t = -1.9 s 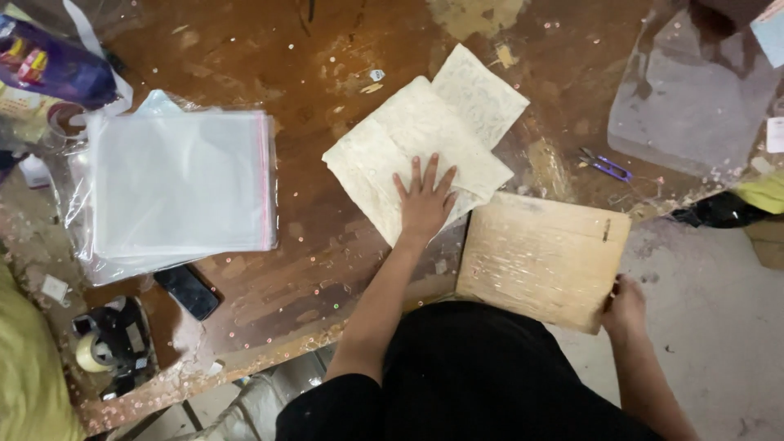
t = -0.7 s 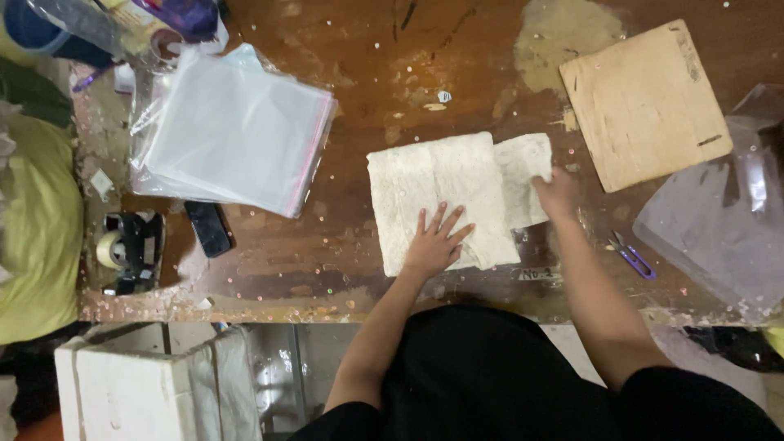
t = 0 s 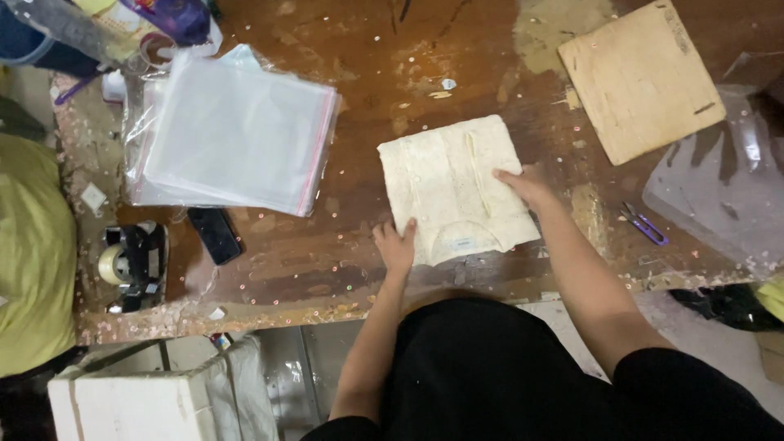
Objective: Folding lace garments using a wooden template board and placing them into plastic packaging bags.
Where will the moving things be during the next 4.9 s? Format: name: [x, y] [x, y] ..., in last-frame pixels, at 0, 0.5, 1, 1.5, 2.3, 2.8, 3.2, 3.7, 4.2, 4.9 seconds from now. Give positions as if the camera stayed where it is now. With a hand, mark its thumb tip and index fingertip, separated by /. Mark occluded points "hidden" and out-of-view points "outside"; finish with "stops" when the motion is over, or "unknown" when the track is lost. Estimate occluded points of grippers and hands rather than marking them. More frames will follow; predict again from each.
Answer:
cream lace garment: [453, 190] [439, 191] [447, 188] [446, 188] [583, 263] [486, 273] [492, 240] [486, 207] [484, 206] [482, 213]
clear plastic bag: hidden hidden hidden [233, 128] [404, 210] [446, 183] [441, 189] [453, 136] [449, 128] [465, 168]
left hand: [415, 218]/[386, 219] [425, 224]/[404, 202] [363, 211]/[362, 200] [289, 186]/[288, 186] [476, 260]/[478, 230] [480, 218]/[501, 217] [506, 248]/[520, 237] [499, 233]/[512, 221] [501, 229]/[506, 211] [440, 190]/[415, 167]
right hand: [490, 170]/[516, 169] [449, 201]/[469, 178] [432, 189]/[468, 177] [434, 189]/[473, 175] [557, 263]/[595, 262] [498, 294]/[493, 258] [489, 261]/[502, 250] [482, 236]/[495, 231] [483, 232]/[495, 219] [511, 226]/[529, 207]

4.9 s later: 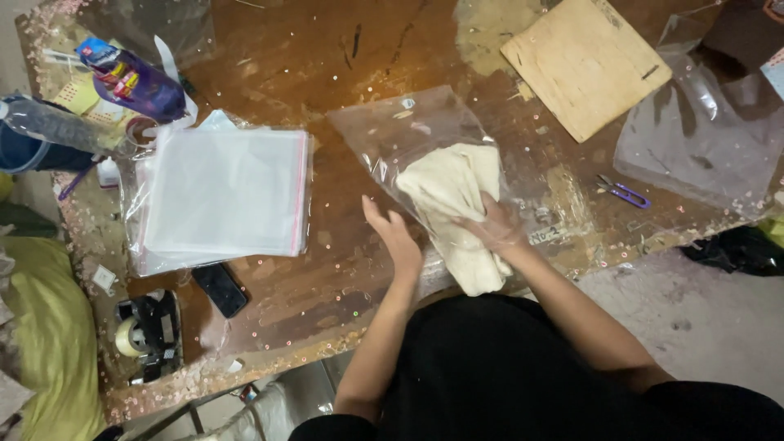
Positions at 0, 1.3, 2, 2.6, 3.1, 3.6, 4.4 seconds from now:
cream lace garment: [459, 211] [438, 176] [453, 190] [457, 178] [464, 187] [459, 194] [462, 158]
clear plastic bag: [429, 172] [438, 179] [451, 189] [460, 179] [465, 188] [459, 194] [463, 162]
left hand: [403, 197]/[379, 181] [478, 250]/[473, 232] [398, 206]/[373, 209] [429, 172]/[380, 173] [423, 193]/[384, 199] [448, 234]/[426, 236] [458, 236]/[419, 215]
right hand: [489, 217]/[501, 195] [430, 205]/[447, 169] [447, 213]/[464, 172] [461, 187]/[478, 143] [457, 261]/[449, 228] [491, 231]/[512, 193] [495, 233]/[497, 229]

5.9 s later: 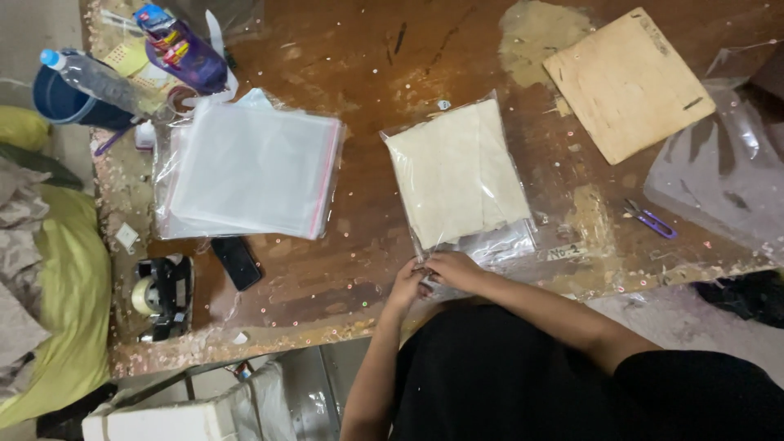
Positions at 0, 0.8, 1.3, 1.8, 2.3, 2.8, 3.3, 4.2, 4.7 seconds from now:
cream lace garment: [457, 173] [457, 173] [457, 173] [457, 173] [457, 173] [449, 174] [446, 180] [460, 2] hidden
clear plastic bag: [461, 184] [462, 184] [462, 183] [460, 187] [458, 187] [448, 172] [446, 178] [462, 7] hidden
left hand: [425, 270]/[426, 259] [426, 257]/[434, 266] [422, 257]/[427, 258] [401, 261]/[399, 244] [417, 276]/[420, 274] [403, 244]/[401, 239] [407, 235]/[392, 230] [377, 205]/[361, 191] [382, 205]/[367, 196]
right hand: [430, 278]/[431, 272] [429, 281]/[433, 274] [437, 280]/[442, 278] [753, 242]/[758, 235] [535, 251]/[532, 246] [524, 222]/[525, 223] [505, 226]/[505, 219] [451, 87]/[453, 81] [449, 171]/[446, 156]

